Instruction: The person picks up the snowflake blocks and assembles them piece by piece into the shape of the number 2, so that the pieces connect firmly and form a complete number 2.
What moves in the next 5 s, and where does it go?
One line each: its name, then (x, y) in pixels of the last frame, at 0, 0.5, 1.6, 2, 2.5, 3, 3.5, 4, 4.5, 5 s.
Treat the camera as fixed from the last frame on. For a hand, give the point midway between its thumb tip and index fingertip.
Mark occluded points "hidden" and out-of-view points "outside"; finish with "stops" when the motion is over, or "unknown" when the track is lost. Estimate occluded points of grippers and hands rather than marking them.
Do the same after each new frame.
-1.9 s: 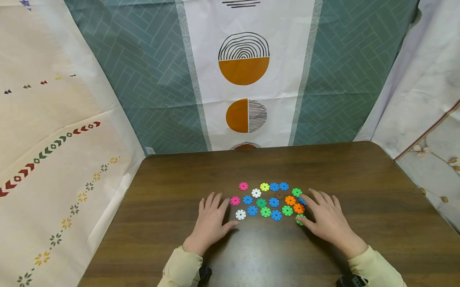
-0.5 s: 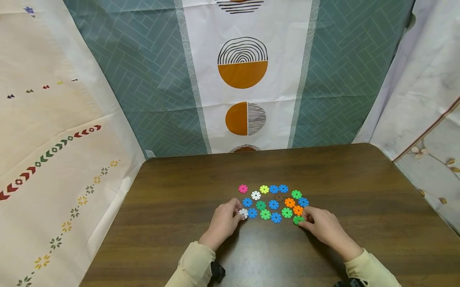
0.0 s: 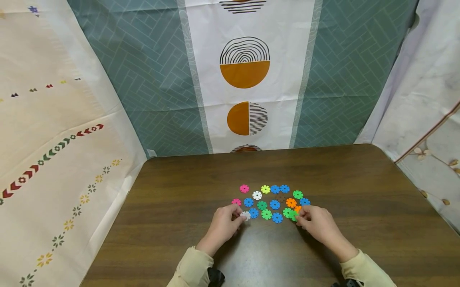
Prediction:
white snowflake block: (246, 216) (249, 218) (255, 220) (254, 220) (253, 222) (253, 222) (251, 221) (245, 219) stops
green snowflake block: (294, 216) (289, 217) (266, 221) (264, 223) (262, 224) (261, 224) (258, 220) stops
left hand: (243, 219) (246, 221) (251, 224) (251, 224) (252, 225) (252, 226) (259, 224) stops
right hand: (296, 221) (288, 217) (266, 218) (264, 221) (261, 221) (259, 221) (263, 215) (274, 218) (276, 221) (269, 219)

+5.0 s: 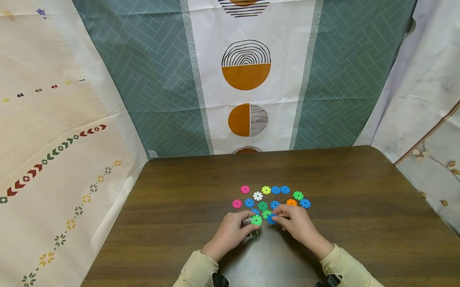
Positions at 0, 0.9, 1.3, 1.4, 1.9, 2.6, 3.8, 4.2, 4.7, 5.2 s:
blue snowflake block: (272, 219) (267, 220) (265, 218) (264, 218) (258, 215) (257, 216) (259, 215) (259, 217) stops
green snowflake block: (289, 212) (289, 212) (289, 212) (289, 212) (289, 212) (289, 214) (272, 215) (269, 216) (266, 217) (264, 218)
right hand: (270, 219) (266, 223) (265, 221) (263, 221) (280, 214) (288, 216) (271, 219) (268, 220) (266, 220) (263, 220)

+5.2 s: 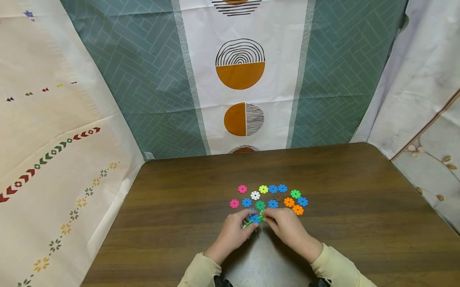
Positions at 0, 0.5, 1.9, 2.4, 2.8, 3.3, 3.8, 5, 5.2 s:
white snowflake block: hidden (242, 238) (239, 240) (239, 239) (239, 239) (239, 242) (240, 243) (230, 245) (230, 247)
green snowflake block: (247, 225) hidden (240, 234) (240, 233) (241, 234) (241, 238) (242, 238) (232, 238) (232, 239)
blue snowflake block: (254, 218) (248, 218) (243, 219) (243, 219) (243, 220) (244, 224) (245, 223) (232, 223) (231, 224)
green snowflake block: (261, 218) (258, 218) (252, 218) (253, 218) (253, 219) (254, 222) (254, 224) (238, 221) hidden
green snowflake block: hidden hidden (269, 217) (263, 216) (261, 216) (261, 218) (261, 221) (245, 216) (243, 217)
left hand: (257, 218) (254, 218) (249, 219) (250, 220) (250, 220) (252, 224) (253, 224) (242, 221) (240, 222)
right hand: (260, 220) (258, 219) (265, 218) (262, 216) (260, 216) (259, 218) (257, 220) (250, 212) (248, 214)

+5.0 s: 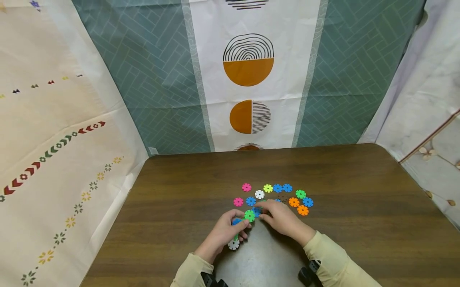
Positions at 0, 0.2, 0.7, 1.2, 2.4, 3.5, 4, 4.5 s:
white snowflake block: (234, 244) (234, 246) (238, 248) (238, 247) (239, 247) (244, 251) (242, 257) (242, 255)
green snowflake block: (236, 238) (236, 239) (239, 238) (238, 239) (240, 239) (245, 244) (243, 247) (241, 246)
blue snowflake block: (236, 222) (236, 224) (239, 230) (240, 231) (242, 232) (248, 237) (246, 239) (244, 238)
green snowflake block: (249, 215) (248, 216) (248, 216) (249, 215) (252, 217) (256, 222) (252, 220) (248, 218)
blue snowflake block: (257, 211) (257, 213) (261, 218) (262, 222) (263, 217) (262, 221) (263, 222) (259, 219)
left hand: (246, 220) (245, 221) (246, 218) (247, 216) (250, 216) (252, 221) (258, 221) (254, 221)
right hand: (254, 212) (252, 213) (257, 219) (259, 222) (263, 220) (262, 224) (261, 226) (277, 218)

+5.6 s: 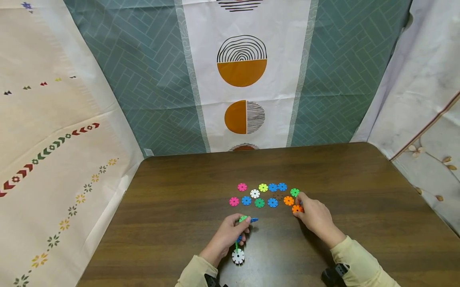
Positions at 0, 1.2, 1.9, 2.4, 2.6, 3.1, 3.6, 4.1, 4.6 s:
white snowflake block: (238, 256) (244, 258) (243, 261) (247, 264) stops
green snowflake block: (236, 246) (242, 249) (242, 252) (243, 256) (244, 256) (241, 261) (239, 260) stops
blue snowflake block: (239, 239) (244, 241) (243, 244) (241, 246) (240, 247) (237, 251) stops
green snowflake block: (244, 218) (248, 220) (247, 223) (243, 223) (242, 224) (238, 227) stops
orange snowflake block: (297, 210) (267, 220) (264, 223) (260, 220) (259, 220) (254, 222) (253, 222) (251, 221) (250, 219)
blue snowflake block: (247, 201) (247, 201) (247, 201) (247, 201) (247, 201) (247, 201) (250, 206) (258, 213) (261, 216)
right hand: (294, 210) (264, 219) (260, 221) (255, 218) (255, 214) (249, 203) (247, 206) (256, 212) (261, 217)

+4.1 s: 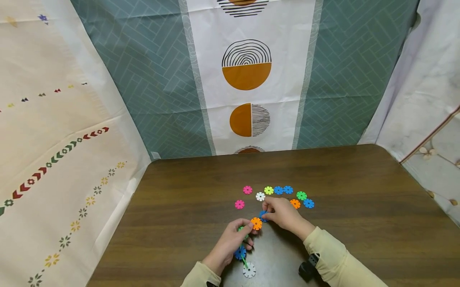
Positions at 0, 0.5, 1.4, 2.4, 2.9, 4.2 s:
white snowflake block: (249, 270) (250, 268) (261, 270) (260, 267) (264, 272) (262, 274)
green snowflake block: (244, 262) (245, 260) (255, 261) (254, 259) (257, 263) (255, 268)
blue snowflake block: (240, 253) (240, 251) (248, 253) (247, 253) (250, 256) (247, 260)
green snowflake block: hidden (245, 237) (251, 238) (249, 239) (252, 242) (246, 248)
green snowflake block: (241, 229) (240, 228) hidden hidden hidden (248, 241)
right hand: (261, 215) (266, 220) (269, 225) (266, 227) (265, 226) (276, 212)

